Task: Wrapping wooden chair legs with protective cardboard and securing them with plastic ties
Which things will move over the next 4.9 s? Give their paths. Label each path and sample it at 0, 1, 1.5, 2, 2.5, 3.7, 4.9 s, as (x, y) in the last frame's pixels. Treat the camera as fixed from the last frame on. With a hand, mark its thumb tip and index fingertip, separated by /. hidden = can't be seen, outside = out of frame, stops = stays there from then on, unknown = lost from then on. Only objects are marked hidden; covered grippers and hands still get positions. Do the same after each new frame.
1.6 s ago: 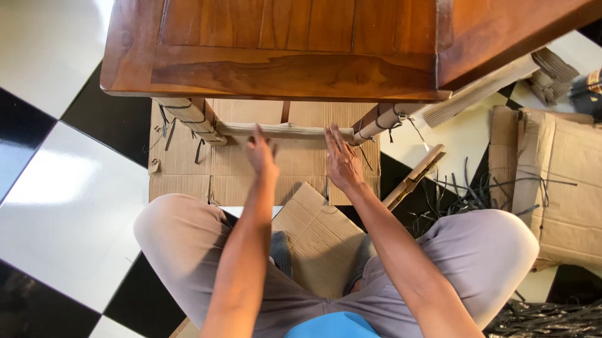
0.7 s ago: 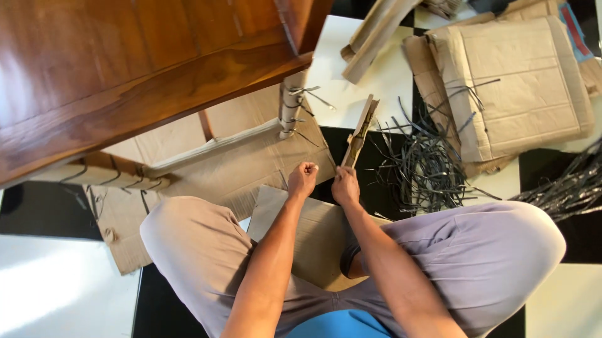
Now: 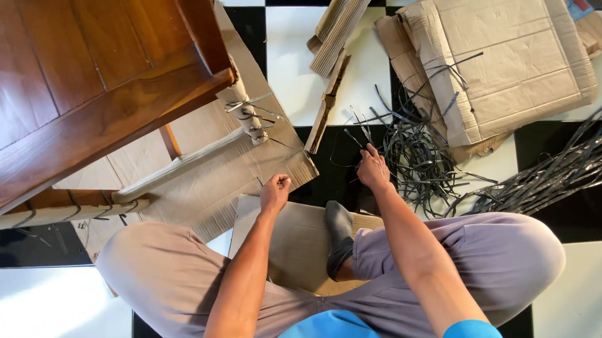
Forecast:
black plastic tie: (358, 146) (267, 163) (221, 170) (211, 177) (230, 171) (243, 182) (230, 181)
left hand: (289, 182)/(288, 180) (263, 154)/(272, 161) (183, 157)/(194, 155) (160, 169)/(170, 165) (192, 157)/(197, 155) (212, 152)/(205, 134) (209, 138)/(202, 136)
right hand: (364, 163)/(362, 153) (275, 174)/(278, 161) (269, 187)/(273, 191) (287, 192)/(290, 197) (279, 174)/(269, 156) (247, 186)/(249, 186) (228, 158)/(222, 160)

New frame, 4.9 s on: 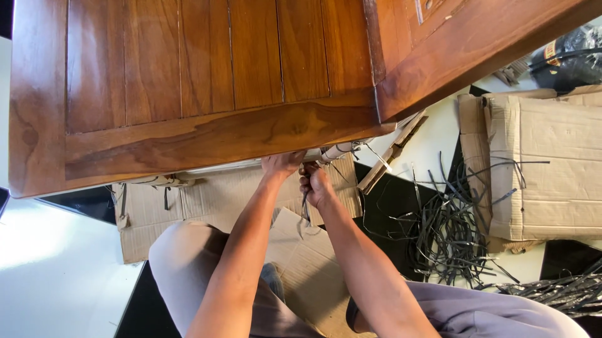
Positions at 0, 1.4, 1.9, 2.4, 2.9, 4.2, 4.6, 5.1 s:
black plastic tie: (306, 188) (303, 152) (305, 159) (301, 162) (308, 159) stops
left hand: (309, 143)/(296, 137) (300, 149)/(297, 153) (303, 154)/(297, 151) (298, 152)/(296, 146) (307, 144)/(297, 147) (309, 161)/(312, 157) (307, 158)/(311, 155) (308, 154)/(311, 151)
right hand: (310, 166)/(305, 166) (308, 142)/(315, 145) (306, 170)/(312, 160) (296, 166)/(297, 164) (309, 170)/(305, 170) (316, 162)/(313, 160) (316, 163)/(317, 161) (313, 158)/(310, 162)

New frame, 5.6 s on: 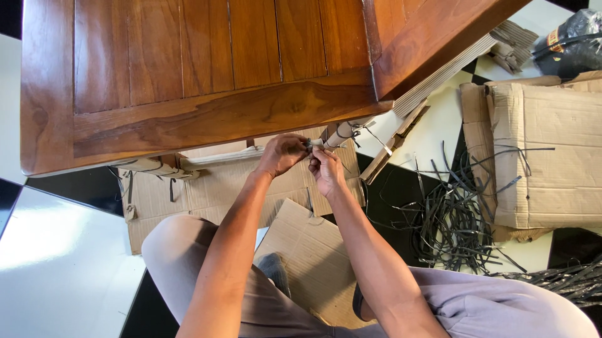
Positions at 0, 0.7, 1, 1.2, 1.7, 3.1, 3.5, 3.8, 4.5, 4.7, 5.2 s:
left hand: (305, 154)/(304, 151) (297, 130)/(290, 145) (289, 131)/(287, 141) (286, 132)/(287, 141) (303, 142)/(302, 137) (297, 151)/(301, 146) (297, 150)/(302, 146) (296, 147)/(299, 142) (299, 142)/(297, 143) (298, 140)/(296, 143) (316, 152)/(307, 137)
right hand: (314, 146)/(317, 151) (313, 153)/(313, 156) (311, 159)/(311, 162) (312, 162)/(311, 164) (309, 151)/(310, 148) (304, 151)/(300, 145) (304, 153)/(302, 149) (304, 153)/(302, 148) (305, 157)/(306, 159) (304, 165)/(305, 167) (317, 191)/(316, 191)

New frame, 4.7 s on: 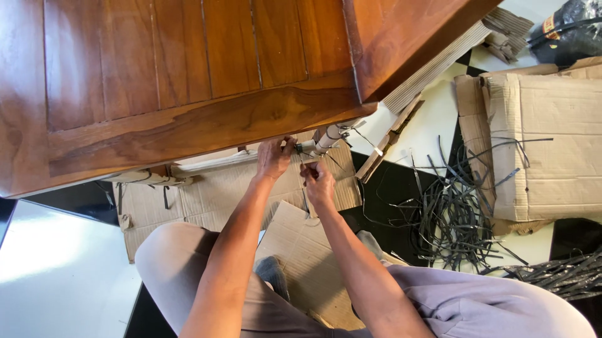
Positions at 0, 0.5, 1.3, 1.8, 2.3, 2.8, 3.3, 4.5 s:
black plastic tie: hidden hidden (412, 210) (407, 216) (370, 181) (319, 176) (279, 175) (258, 163)
left hand: (293, 141)/(291, 144) (312, 153)/(303, 138) (368, 200)/(374, 180) (382, 210)/(386, 206) (372, 186)/(370, 186) (316, 168)/(314, 171) (261, 133)/(262, 129) (254, 144)/(248, 152)
right hand: (301, 166)/(302, 168) (315, 192)/(314, 192) (416, 220)/(420, 218) (420, 221)/(421, 212) (373, 195)/(377, 192) (324, 185)/(322, 189) (283, 182)/(282, 183) (258, 168)/(259, 175)

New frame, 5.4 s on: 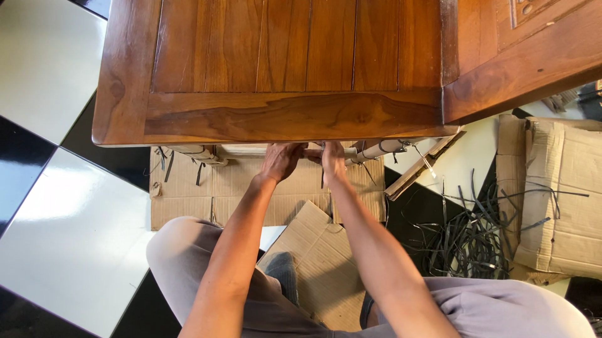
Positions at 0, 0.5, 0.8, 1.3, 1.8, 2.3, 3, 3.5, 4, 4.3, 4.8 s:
black plastic tie: (307, 150) (325, 156) (302, 153) (301, 158) (301, 162) (302, 169) (303, 156) (303, 153) stops
right hand: (331, 134)/(321, 141) (328, 171)/(334, 165) (298, 186)/(297, 180) (299, 169)/(302, 160) (303, 173)/(303, 177) (305, 170)/(300, 161) (308, 151)/(304, 146) (306, 154)/(303, 154) (307, 153)/(308, 152) (303, 156)/(301, 156) (309, 151)/(307, 154)

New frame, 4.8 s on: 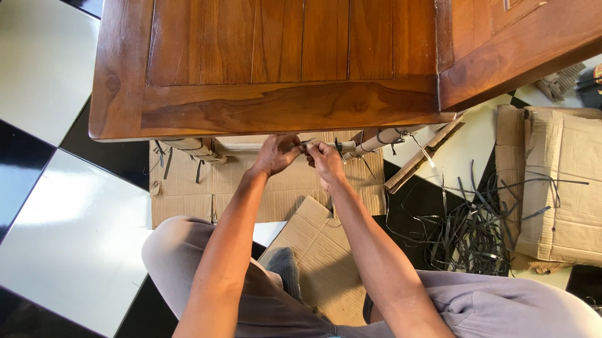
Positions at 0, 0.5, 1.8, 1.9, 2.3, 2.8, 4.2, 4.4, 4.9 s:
left hand: (300, 150)/(301, 148) (270, 125)/(277, 126) (294, 137)/(291, 130) (294, 143)/(294, 134) (300, 147)/(298, 143) (299, 148)/(297, 145) (301, 140)/(297, 142) stops
right hand: (308, 146)/(306, 148) (303, 153)/(303, 151) (301, 146)/(299, 143) (303, 145)/(300, 145) (303, 143)/(302, 144) (304, 144)/(303, 142) (301, 151)/(302, 149) (302, 159)/(305, 160) (302, 169)/(301, 173)

